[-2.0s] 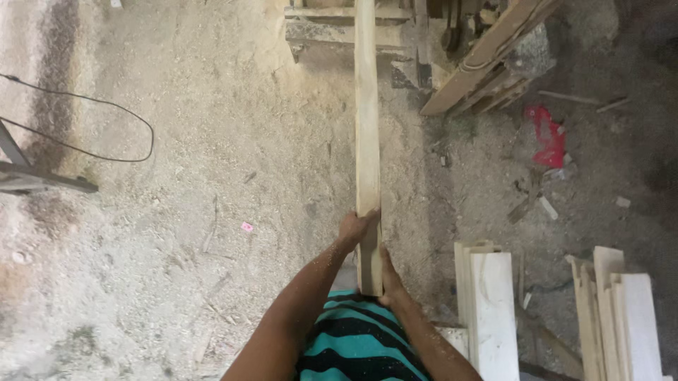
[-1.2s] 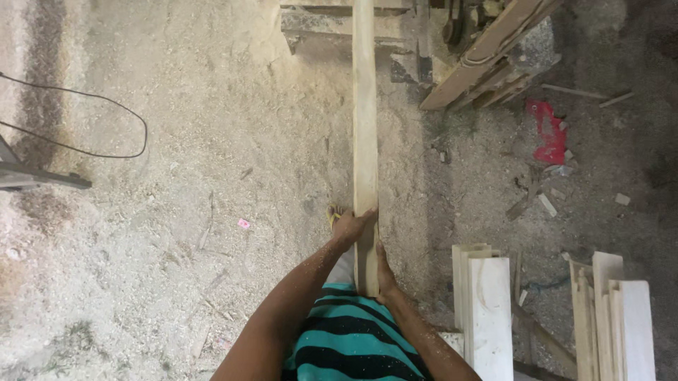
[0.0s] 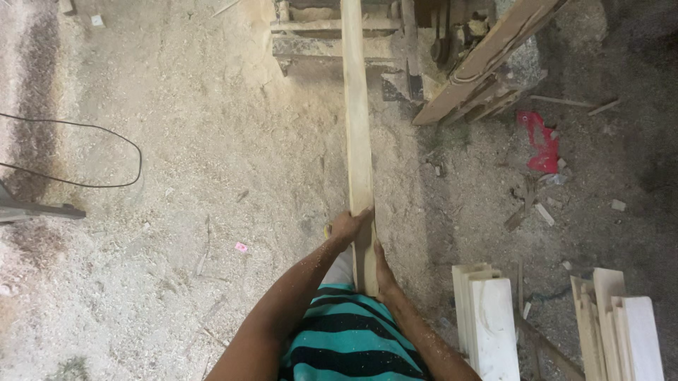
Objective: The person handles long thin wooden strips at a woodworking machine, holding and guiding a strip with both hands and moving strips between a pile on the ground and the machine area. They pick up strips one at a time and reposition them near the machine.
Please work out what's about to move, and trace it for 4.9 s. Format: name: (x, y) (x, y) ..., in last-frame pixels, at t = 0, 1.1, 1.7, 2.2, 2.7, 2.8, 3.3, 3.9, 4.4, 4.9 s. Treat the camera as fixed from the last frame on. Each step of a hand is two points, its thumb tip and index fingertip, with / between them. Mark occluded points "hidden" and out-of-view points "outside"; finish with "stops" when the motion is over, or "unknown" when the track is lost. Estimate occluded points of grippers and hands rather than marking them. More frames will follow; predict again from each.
long pale wooden plank: (358, 132) (354, 109) (353, 89) (351, 78) (352, 71) (353, 70) (354, 65) (354, 57) stops
left hand: (369, 210)/(359, 219) (365, 189)/(357, 201) (365, 180)/(352, 192) (360, 169)/(352, 185) (363, 162)/(352, 178) (363, 162)/(351, 176) (365, 155)/(355, 172) (365, 143)/(354, 161) stops
right hand: (379, 243)/(357, 254) (375, 224)/(352, 238) (374, 212)/(352, 223) (371, 202)/(350, 213) (372, 193)/(349, 205) (372, 192)/(349, 206) (374, 184)/(351, 198) (374, 174)/(353, 187) (374, 165)/(352, 183) (370, 166)/(348, 182)

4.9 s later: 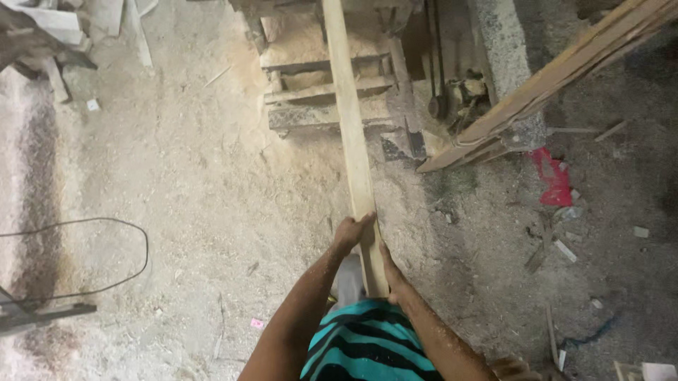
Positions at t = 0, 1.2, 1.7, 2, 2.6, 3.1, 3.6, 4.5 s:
long pale wooden plank: (353, 135) (353, 120) (350, 109) (350, 106) (345, 90) (343, 81) (341, 69) (341, 62)
left hand: (373, 215)/(364, 228) (372, 200)/(364, 214) (369, 187)/(359, 203) (369, 183)/(357, 199) (363, 169)/(357, 187) (361, 159)/(354, 178) (358, 148)/(353, 167) (355, 133)/(351, 153)
right hand: (384, 245)/(363, 258) (386, 230)/(363, 250) (381, 218)/(359, 236) (381, 213)/(359, 231) (376, 200)/(356, 218) (374, 192)/(357, 209) (370, 178)/(349, 194) (367, 158)/(350, 177)

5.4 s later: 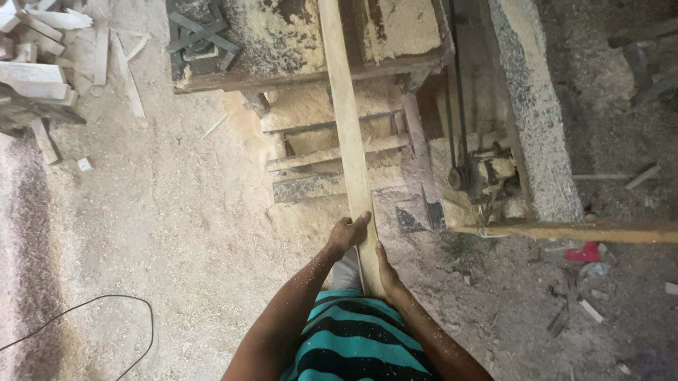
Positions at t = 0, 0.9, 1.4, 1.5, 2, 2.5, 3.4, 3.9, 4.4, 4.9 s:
long pale wooden plank: (349, 132) (345, 107) (342, 95) (342, 93) (340, 85) (339, 76) (340, 66) (367, 70) (461, 75) (461, 75)
left hand: (366, 214)/(358, 228) (361, 189)/(355, 205) (360, 177)/(354, 196) (359, 175)/(353, 194) (358, 165)/(353, 184) (356, 155)/(350, 177) (355, 142)/(349, 163) (336, 141)/(331, 154) (200, 111)/(201, 116) outside
right hand: (381, 245)/(371, 253) (376, 219)/(361, 231) (374, 209)/(361, 223) (374, 207)/(356, 222) (372, 200)/(363, 215) (370, 191)/(359, 209) (370, 176)/(354, 195) (386, 180)/(408, 190) (217, 114)/(240, 106) outside

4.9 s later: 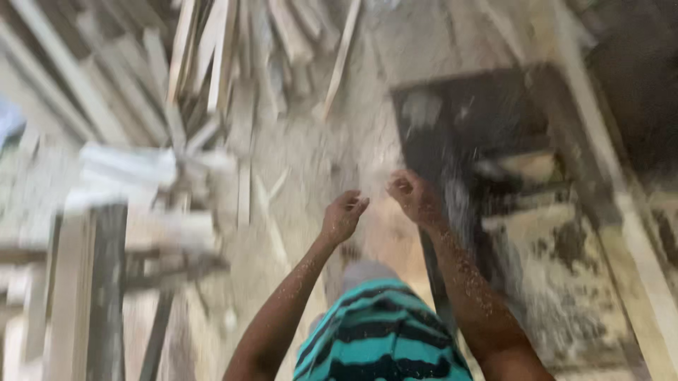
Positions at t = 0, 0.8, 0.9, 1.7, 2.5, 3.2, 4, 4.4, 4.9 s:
long pale wooden plank: (617, 190) (617, 190) (617, 190) (557, 71) (521, 26) (521, 4) outside stops
thin wooden offcut strip: hidden hidden hidden hidden (497, 31) (492, 17) (491, 7) outside outside
left hand: (366, 201)/(358, 192) (393, 20)/(390, 27) (408, 2)/(405, 10) outside outside outside outside outside outside
right hand: (388, 192)/(393, 183) (414, 43)/(413, 50) (422, 27)/(416, 33) outside outside/(463, 4) outside outside outside outside

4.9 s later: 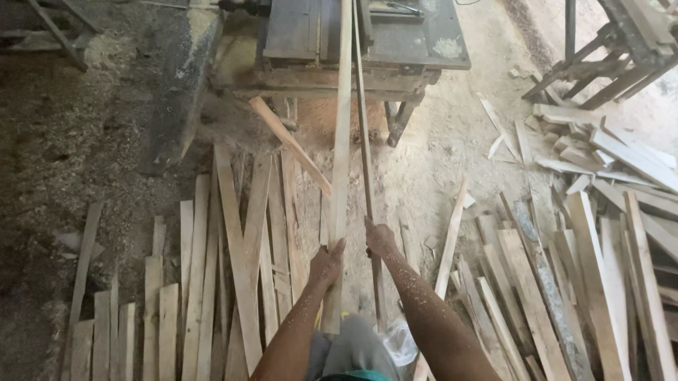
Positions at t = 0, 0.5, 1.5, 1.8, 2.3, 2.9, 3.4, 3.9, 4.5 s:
long pale wooden plank: (342, 138) (344, 147) (344, 163) (343, 168) (344, 175) (343, 184) (342, 190) (341, 201) (339, 213)
thin wooden offcut strip: (366, 148) (371, 155) (372, 170) (374, 176) (375, 183) (374, 194) (374, 200) (374, 212) (374, 227)
left hand: (343, 240)/(328, 248) (347, 254)/(336, 265) (346, 273)/(333, 278) (347, 278)/(331, 284) (347, 289)/(332, 294) (345, 303)/(330, 306) (344, 312)/(328, 314) (345, 322)/(328, 324) (341, 338)/(326, 336)
right hand: (365, 216)/(370, 240) (373, 228)/(377, 253) (374, 244)/(379, 265) (377, 251)/(380, 273) (379, 259)/(382, 283) (379, 272)/(382, 297) (380, 282)/(384, 304) (381, 292)/(383, 313) (378, 304)/(383, 328)

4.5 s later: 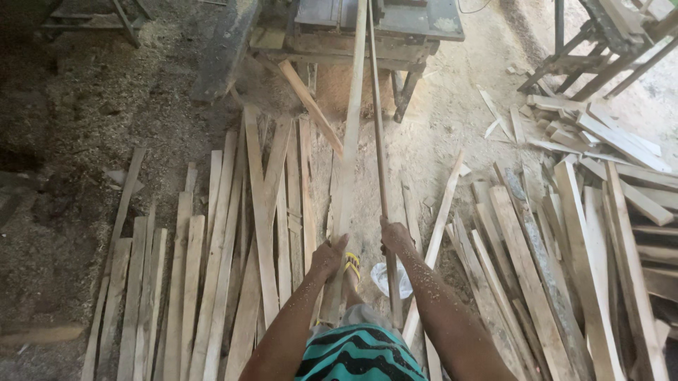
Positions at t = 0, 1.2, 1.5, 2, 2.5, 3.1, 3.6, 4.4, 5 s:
long pale wooden plank: (351, 138) (346, 168) (347, 176) (348, 192) (341, 210) (335, 235) (335, 209) (322, 94) (324, 65)
thin wooden offcut strip: (379, 148) (375, 181) (378, 188) (378, 202) (375, 226) (406, 270) (399, 257) (380, 126) (376, 114)
left hand: (347, 237)/(334, 246) (343, 264)/(325, 271) (343, 273)/(323, 277) (346, 287)/(328, 292) (346, 323)/(324, 316) (323, 339)/(330, 342) (320, 304)/(341, 312) (308, 161)/(314, 171) (380, 112)/(382, 132)
right hand: (380, 214)/(383, 238) (372, 243)/(377, 245) (377, 255)/(381, 260) (376, 265)/(386, 263) (373, 288)/(381, 284) outside outside/(430, 351) (399, 232)/(406, 209) (392, 225)/(392, 230)

